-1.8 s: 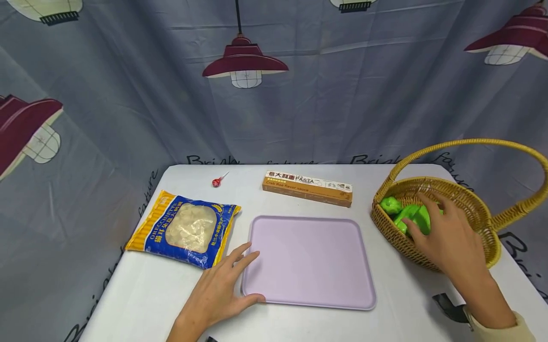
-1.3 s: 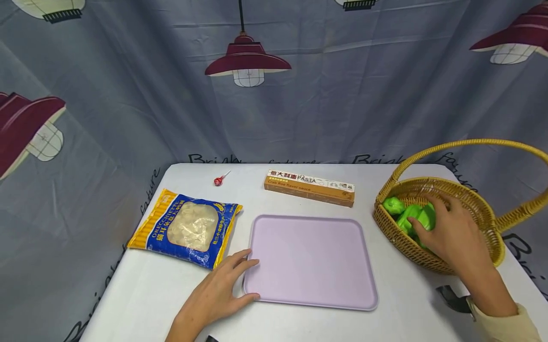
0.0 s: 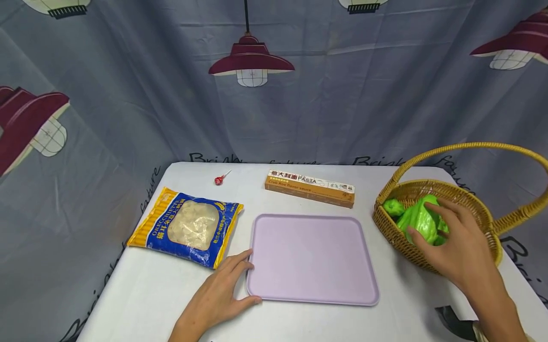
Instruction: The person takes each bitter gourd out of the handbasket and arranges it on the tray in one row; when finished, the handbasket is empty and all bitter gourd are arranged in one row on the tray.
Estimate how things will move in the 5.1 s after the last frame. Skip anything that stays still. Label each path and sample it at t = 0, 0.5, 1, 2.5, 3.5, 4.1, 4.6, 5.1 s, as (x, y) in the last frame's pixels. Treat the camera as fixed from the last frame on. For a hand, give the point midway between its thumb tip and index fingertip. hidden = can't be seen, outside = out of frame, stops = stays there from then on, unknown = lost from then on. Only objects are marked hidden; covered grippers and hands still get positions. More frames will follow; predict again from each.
green bitter gourd: (424, 219) (383, 223) (342, 225) (273, 230) (262, 236) stops
right hand: (426, 218) (384, 226) (342, 226) (270, 231) (261, 238) (272, 231) (298, 230) (339, 224)

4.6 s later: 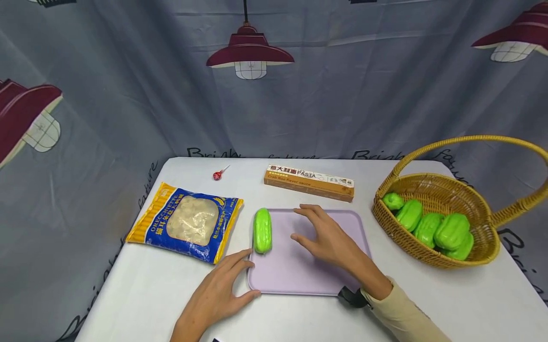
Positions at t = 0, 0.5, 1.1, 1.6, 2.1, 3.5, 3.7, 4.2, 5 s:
green bitter gourd: (452, 231) (452, 231) (452, 231) (452, 231) (452, 231) (451, 229) (449, 228) (448, 224) (437, 221)
right hand: (298, 224) (340, 219) (390, 218) (432, 215) (459, 214) (458, 221) (456, 222) (452, 219) (440, 220)

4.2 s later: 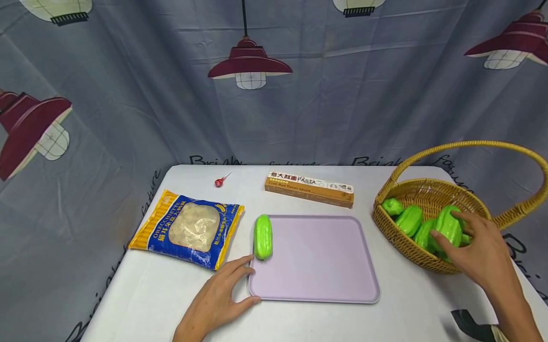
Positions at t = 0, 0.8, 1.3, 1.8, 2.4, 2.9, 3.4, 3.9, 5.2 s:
green bitter gourd: (447, 229) (435, 225) (410, 225) (383, 223) (353, 231) (331, 235) (315, 234) (298, 234) (282, 238)
right hand: (452, 224) (439, 224) (413, 226) (384, 225) (353, 233) (332, 237) (314, 236) (297, 237) (282, 238)

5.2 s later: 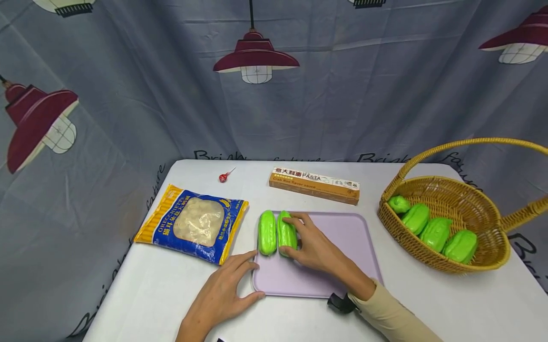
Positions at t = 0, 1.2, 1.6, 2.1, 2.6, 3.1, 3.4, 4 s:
right hand: (287, 234) (295, 227) (310, 217) (343, 214) (379, 211) (410, 213) (426, 216) (439, 222)

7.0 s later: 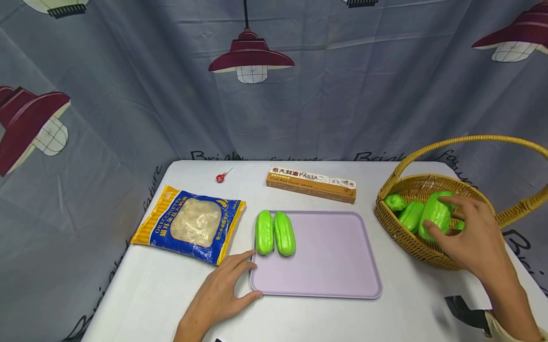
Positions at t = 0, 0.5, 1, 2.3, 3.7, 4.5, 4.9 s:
green bitter gourd: (436, 217) (416, 219) (387, 224) (325, 229) (302, 235) stops
right hand: (441, 213) (424, 217) (391, 226) (327, 229) (303, 231) (341, 216) (373, 209)

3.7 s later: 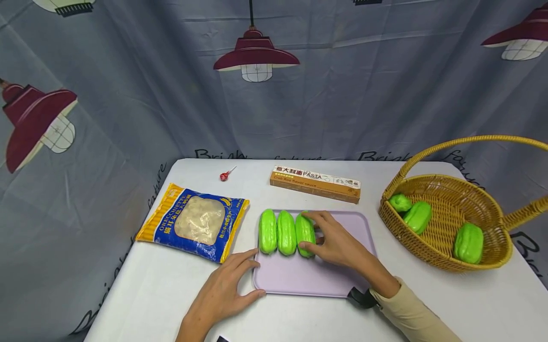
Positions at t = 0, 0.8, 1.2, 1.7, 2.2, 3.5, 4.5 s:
green bitter gourd: (418, 218) (418, 218) (418, 218) (418, 218) (418, 216) (421, 214) (433, 205)
right hand: (307, 230) (345, 216) (378, 209) (410, 205) (424, 207) (428, 210) (440, 206)

